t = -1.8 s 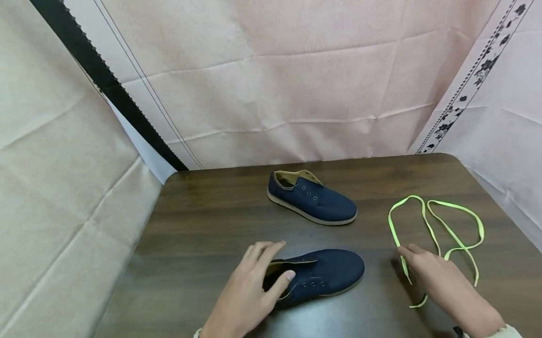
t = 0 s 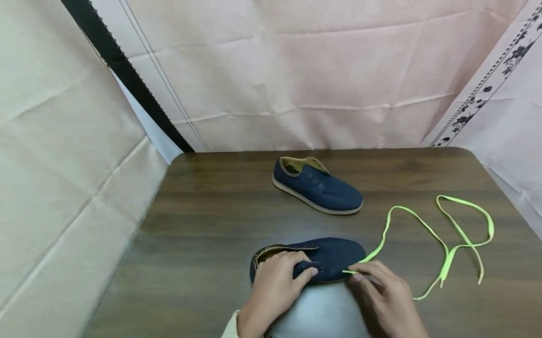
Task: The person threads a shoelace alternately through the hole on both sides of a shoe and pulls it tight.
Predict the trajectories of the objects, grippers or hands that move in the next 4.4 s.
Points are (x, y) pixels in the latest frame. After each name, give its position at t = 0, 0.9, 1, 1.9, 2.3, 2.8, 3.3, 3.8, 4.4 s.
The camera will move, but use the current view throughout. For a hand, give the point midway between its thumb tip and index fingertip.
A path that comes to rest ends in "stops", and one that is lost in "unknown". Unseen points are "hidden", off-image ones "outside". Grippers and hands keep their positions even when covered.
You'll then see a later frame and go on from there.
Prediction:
neon green shoelace: (407, 210) (392, 236) (390, 237) (386, 241) stops
right hand: (348, 272) (330, 279) (329, 279) (326, 282) (323, 286) (323, 287) (320, 285) (320, 283) (324, 276)

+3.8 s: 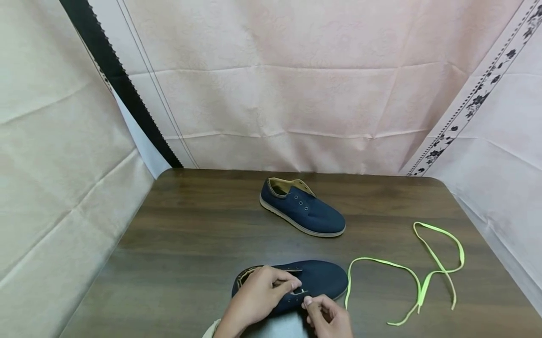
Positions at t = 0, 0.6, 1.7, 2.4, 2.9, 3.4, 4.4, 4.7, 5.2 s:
navy blue canvas shoe: (305, 279) (305, 277) (291, 289) stops
neon green shoelace: (366, 258) (365, 260) (363, 262) (361, 265) stops
left hand: (298, 286) (302, 293) (301, 258) (297, 258) (292, 262) (289, 257) (289, 255) (292, 260) (295, 258)
right hand: (303, 301) (307, 295) (297, 281) (305, 267) (301, 267) (297, 273) (292, 270) stops

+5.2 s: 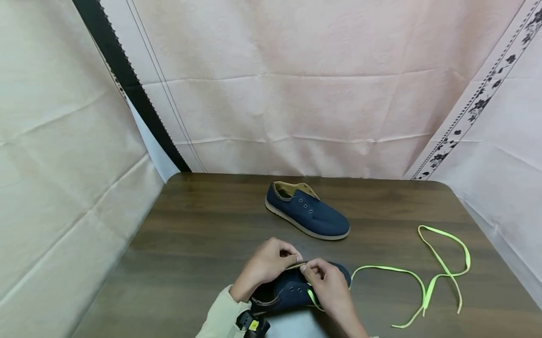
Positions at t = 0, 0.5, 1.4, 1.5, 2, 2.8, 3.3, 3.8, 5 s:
navy blue canvas shoe: (292, 288) (292, 288) (292, 289) (291, 289) (292, 288) (291, 289) (291, 289) (292, 289) (296, 278)
neon green shoelace: (361, 268) (357, 275) (299, 251) (299, 252) (299, 254) (300, 251) (299, 250) (299, 252) (307, 265)
left hand: (299, 259) (297, 242) (291, 214) (290, 215) (288, 209) (287, 191) (282, 177) (287, 182) (306, 298)
right hand: (299, 269) (298, 275) (298, 277) (299, 279) (304, 285) (303, 282) (300, 279) (304, 275) (301, 287)

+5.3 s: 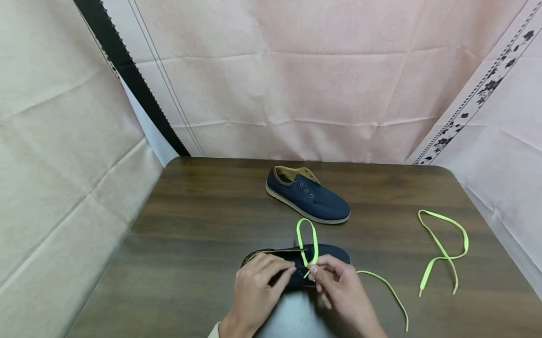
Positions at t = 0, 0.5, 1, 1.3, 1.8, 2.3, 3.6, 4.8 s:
neon green shoelace: (315, 253) (315, 257) (311, 260) (312, 260) (310, 261) (309, 259) (306, 264) (299, 267)
left hand: (294, 269) (290, 267) (291, 267) (289, 265) (293, 272) (289, 268) (279, 243) (271, 233)
right hand: (305, 269) (305, 275) (301, 279) (302, 278) (300, 279) (305, 273) (304, 277) (303, 265)

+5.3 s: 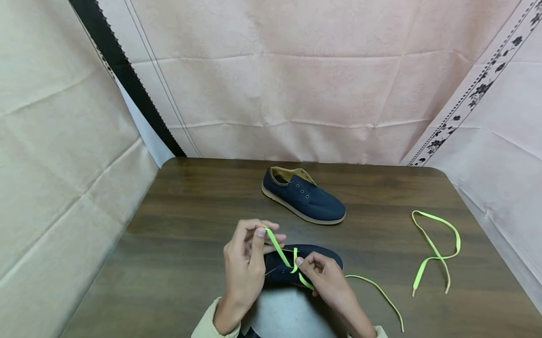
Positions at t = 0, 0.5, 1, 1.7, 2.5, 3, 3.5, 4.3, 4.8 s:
navy blue canvas shoe: (283, 268) (282, 268) (280, 268) (280, 269) (279, 281) stops
neon green shoelace: (294, 267) (295, 264) (295, 262) (293, 265) (352, 283) (352, 283) (349, 283) (290, 267) (292, 276)
left hand: (265, 229) (271, 225) (282, 226) (278, 243) (280, 250) (281, 250) (279, 255) (271, 244) (278, 256)
right hand: (296, 264) (294, 250) (289, 246) (293, 259) (282, 269) (281, 268) (278, 267) (287, 269) (284, 270)

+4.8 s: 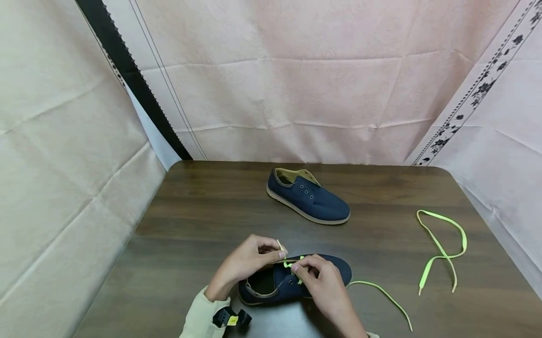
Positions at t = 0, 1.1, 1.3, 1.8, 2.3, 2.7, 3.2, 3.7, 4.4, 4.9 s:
navy blue canvas shoe: (287, 282) (289, 282) (291, 287) (291, 286) (289, 285) (289, 284) (290, 284) (291, 284) (293, 282) (311, 270)
neon green shoelace: (298, 274) (301, 274) (303, 276) (304, 278) (304, 281) (302, 277) (303, 276) (302, 274) (313, 292) (319, 287)
left hand: (284, 255) (285, 254) (293, 266) (290, 267) (260, 246) (264, 255) (273, 267) (259, 255) (264, 254) (315, 290)
right hand: (290, 268) (299, 272) (305, 271) (304, 264) (298, 268) (300, 264) (302, 264) (309, 265) (313, 305) (327, 293)

